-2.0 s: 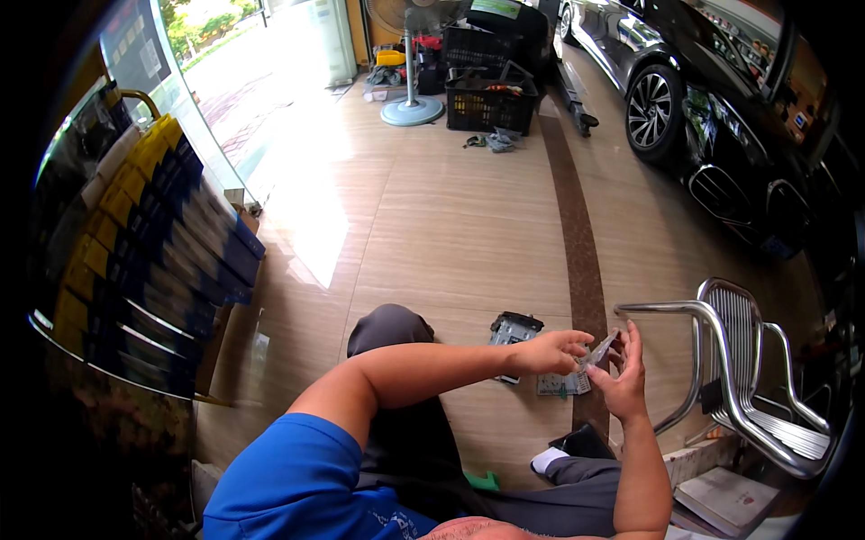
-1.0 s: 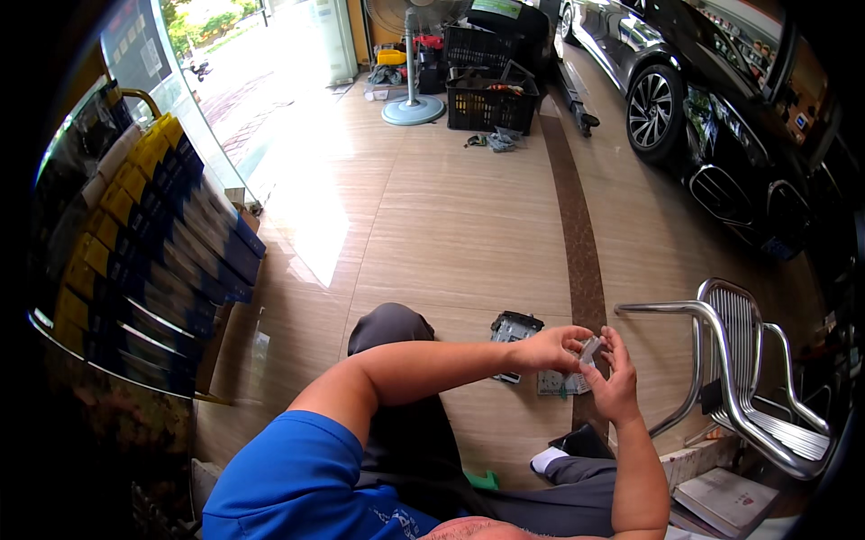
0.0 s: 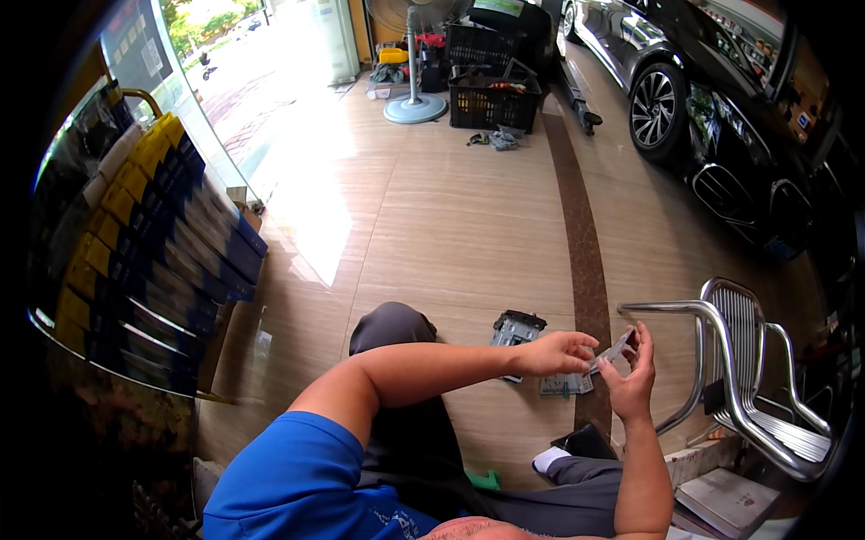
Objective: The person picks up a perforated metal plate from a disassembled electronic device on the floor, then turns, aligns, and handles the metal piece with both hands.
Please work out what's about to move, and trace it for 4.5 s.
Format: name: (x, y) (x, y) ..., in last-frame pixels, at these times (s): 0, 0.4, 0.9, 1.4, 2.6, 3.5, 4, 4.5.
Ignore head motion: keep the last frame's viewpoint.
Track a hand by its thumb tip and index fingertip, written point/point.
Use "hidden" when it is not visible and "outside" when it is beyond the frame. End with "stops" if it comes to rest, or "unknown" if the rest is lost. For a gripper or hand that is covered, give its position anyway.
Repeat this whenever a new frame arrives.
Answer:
small silver metal plate: (612, 351) (592, 360) (595, 353) (595, 357) (600, 350) (590, 355) (595, 351) (600, 356)
left hand: (585, 368)/(599, 345) (593, 353)/(597, 349) (592, 360)/(594, 342) (587, 377)/(599, 337) (584, 361)/(595, 332) (592, 349)/(592, 337) (588, 374)/(601, 337) (584, 384)/(610, 343)
right hand: (603, 363)/(638, 323) (577, 376)/(611, 330) (579, 374)/(611, 331) (597, 362)/(620, 331) (594, 368)/(618, 331) (580, 376)/(601, 335) (599, 360)/(621, 330) (596, 361)/(611, 333)

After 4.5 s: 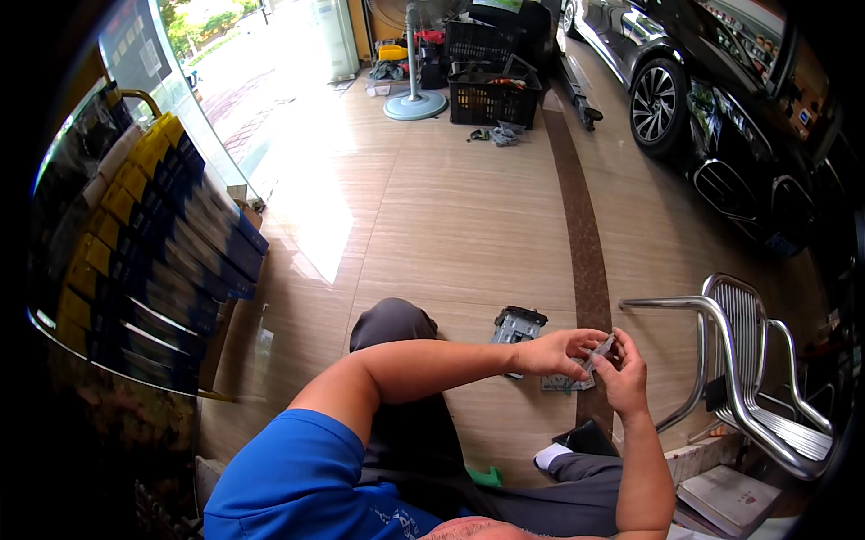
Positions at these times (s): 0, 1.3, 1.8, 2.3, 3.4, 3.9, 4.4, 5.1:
small silver metal plate: (600, 351) (599, 351) (594, 353) (590, 351) (579, 354) (581, 353) (590, 354) (593, 353)
left hand: (584, 379)/(610, 338) (592, 352)/(601, 340) (594, 356)/(599, 339) (588, 360)/(591, 327) (588, 331)/(596, 328) (589, 333)/(596, 328) (588, 346)/(598, 324) (590, 356)/(596, 320)
right hand: (596, 356)/(611, 328) (587, 370)/(612, 330) (582, 371)/(605, 332) (579, 371)/(600, 333) (592, 361)/(596, 351) (595, 358)/(600, 349) (576, 372)/(601, 332) (569, 382)/(611, 324)

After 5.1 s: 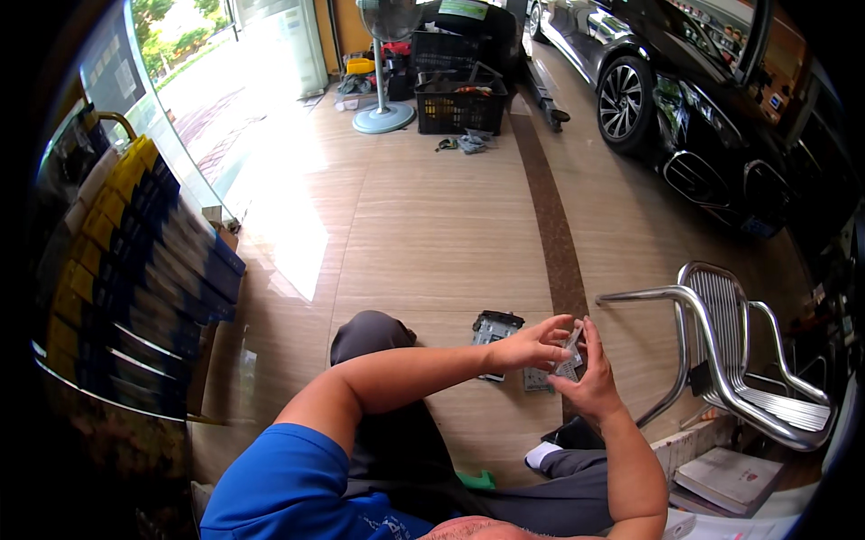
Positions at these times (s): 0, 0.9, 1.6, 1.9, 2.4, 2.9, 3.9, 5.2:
left hand: (568, 353)/(573, 318) (566, 350)/(573, 331) (568, 348)/(575, 335) (569, 345)/(577, 340) (570, 351)/(579, 347) (565, 369)/(577, 324) (568, 360)/(579, 329) (563, 349)/(575, 323)
right hand: (550, 380)/(586, 320) (552, 379)/(580, 324) (561, 365)/(578, 329) (567, 354)/(578, 333) (582, 345)/(580, 337) (568, 357)/(577, 326) (554, 378)/(580, 326) (552, 382)/(578, 327)

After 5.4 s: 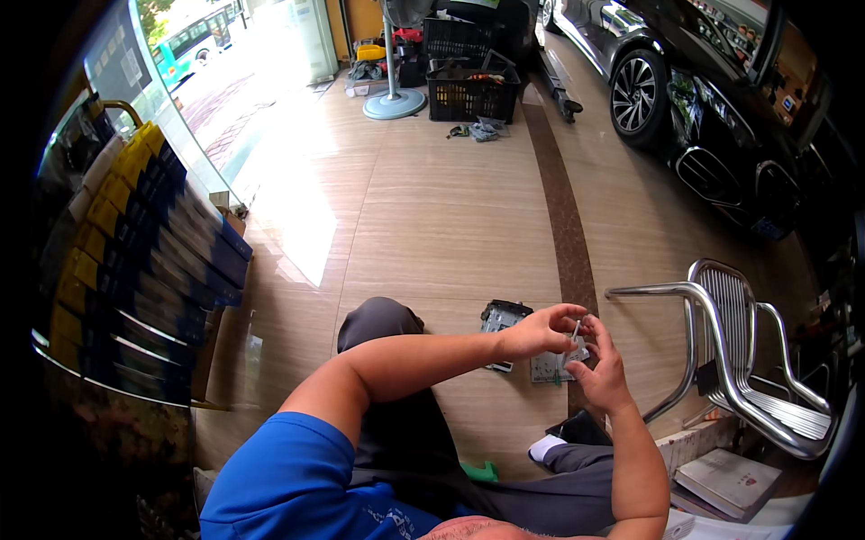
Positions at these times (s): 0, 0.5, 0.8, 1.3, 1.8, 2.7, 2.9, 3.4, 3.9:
small silver metal plate: (574, 340) (571, 341) (571, 343) (580, 334) (580, 335) (578, 334) (578, 332) (579, 330) (573, 322)
left hand: (572, 345)/(587, 313) (573, 361)/(592, 326) (571, 367)/(594, 329) (573, 360)/(592, 311) (578, 340)/(581, 308) (576, 350)/(590, 332) (574, 354)/(589, 329) (573, 350)/(587, 313) (572, 347)/(586, 301)
right hand: (563, 368)/(590, 319) (586, 339)/(578, 325) (587, 339)/(578, 328) (582, 346)/(591, 321) (569, 360)/(593, 316) (564, 365)/(593, 314) (563, 366)/(591, 315) (574, 353)/(599, 315) (573, 348)/(596, 315)

